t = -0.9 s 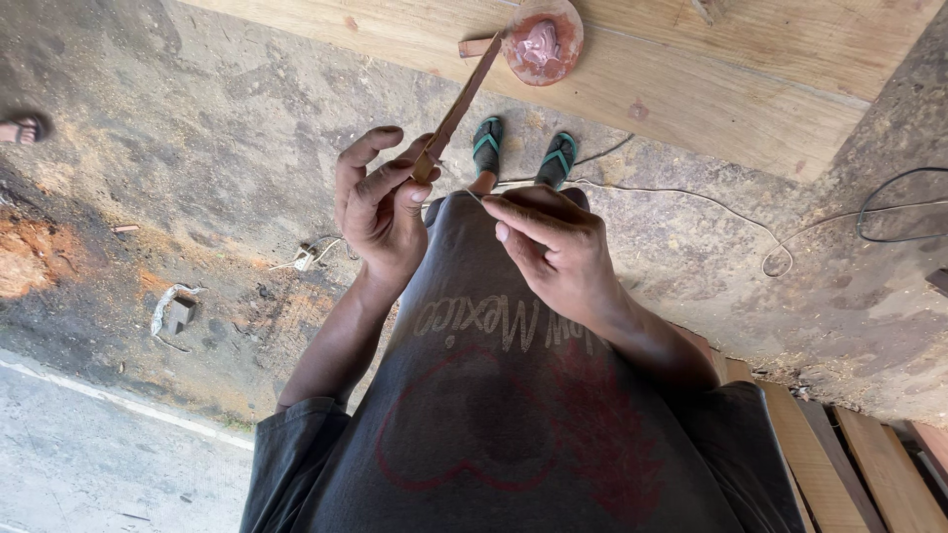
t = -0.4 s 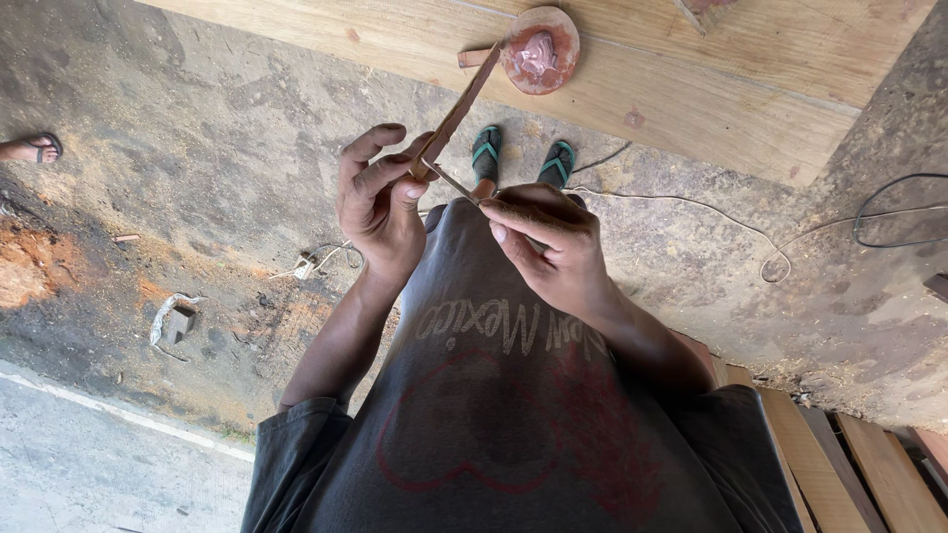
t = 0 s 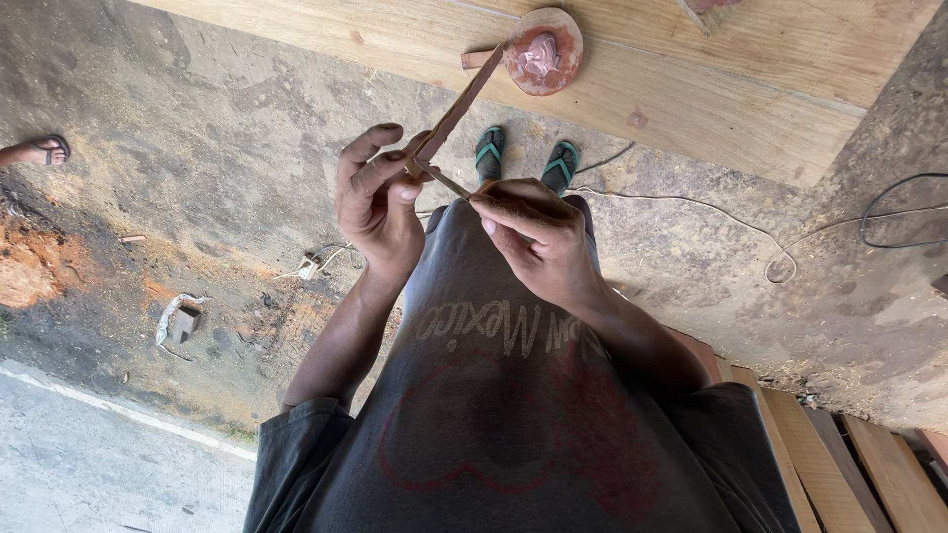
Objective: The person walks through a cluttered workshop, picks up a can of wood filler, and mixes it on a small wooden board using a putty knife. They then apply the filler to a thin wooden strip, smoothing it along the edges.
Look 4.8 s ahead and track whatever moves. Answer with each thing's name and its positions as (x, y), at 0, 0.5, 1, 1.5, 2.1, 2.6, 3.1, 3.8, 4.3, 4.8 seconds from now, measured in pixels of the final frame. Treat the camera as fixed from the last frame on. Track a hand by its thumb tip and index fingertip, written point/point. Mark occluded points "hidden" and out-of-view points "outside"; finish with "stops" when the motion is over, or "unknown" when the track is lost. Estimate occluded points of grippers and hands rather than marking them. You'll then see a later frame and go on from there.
thin wooden strip: (458, 110) (453, 110) (455, 110) (464, 111) (465, 109) (469, 110) (465, 109) (466, 97) (458, 110) (475, 90)
metal putty knife: (458, 190) (463, 189) (466, 192) (487, 215) (481, 200) (483, 202) (480, 181) (589, 107) (617, 111) (601, 110)
left hand: (415, 183)/(406, 158) (405, 175)/(400, 151) (409, 177)/(403, 159) (421, 182)/(415, 163) (422, 179)/(417, 165) (433, 182)/(426, 165) (424, 185)/(417, 169) (422, 160)/(419, 147) (402, 150)/(400, 144) (413, 125)/(409, 124)
right hand: (484, 218)/(475, 202) (487, 218)/(479, 200) (490, 224)/(482, 213) (510, 234)/(498, 217) (504, 230)/(496, 216) (509, 232)/(498, 213) (505, 211)/(492, 191) (598, 142)/(600, 123) (618, 144)/(627, 124) (605, 144)/(610, 126)

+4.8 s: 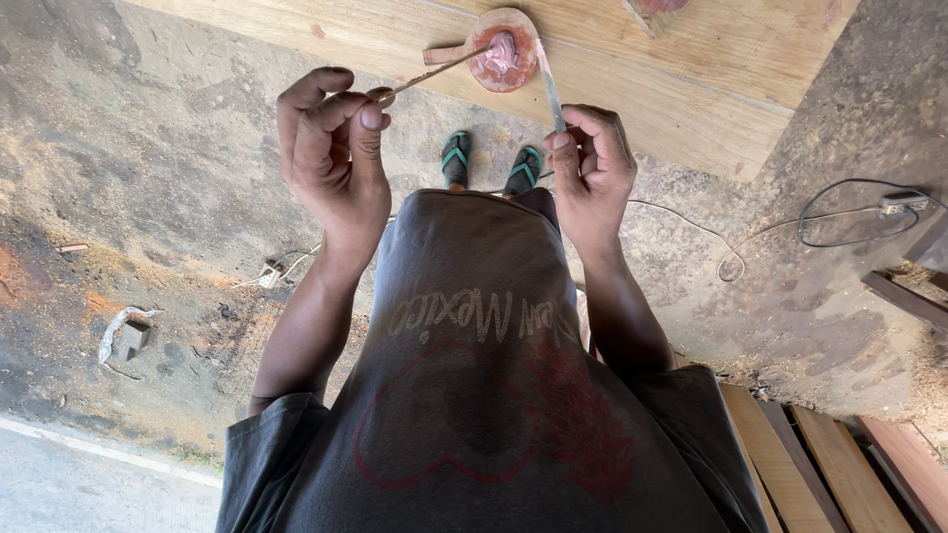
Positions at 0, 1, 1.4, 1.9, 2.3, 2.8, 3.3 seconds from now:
thin wooden strip: (431, 74) (415, 75) (401, 81) (393, 97) (394, 80) (385, 82) (362, 77)
metal putty knife: (554, 101) (453, 107) (450, 111) (449, 113) (543, 86) (510, 79) (490, 97)
left hand: (370, 107)/(366, 107) (378, 94)/(371, 105) (352, 114)/(342, 88) (398, 119)/(378, 82) (362, 129)/(341, 109) (355, 146)/(332, 124) (310, 142)/(297, 122)
right hand: (560, 133)/(563, 116) (407, 104)/(415, 85) (404, 92)/(402, 67) (403, 108)/(397, 81) (548, 101)/(551, 75) (525, 107)/(517, 87) (502, 121)/(497, 100)

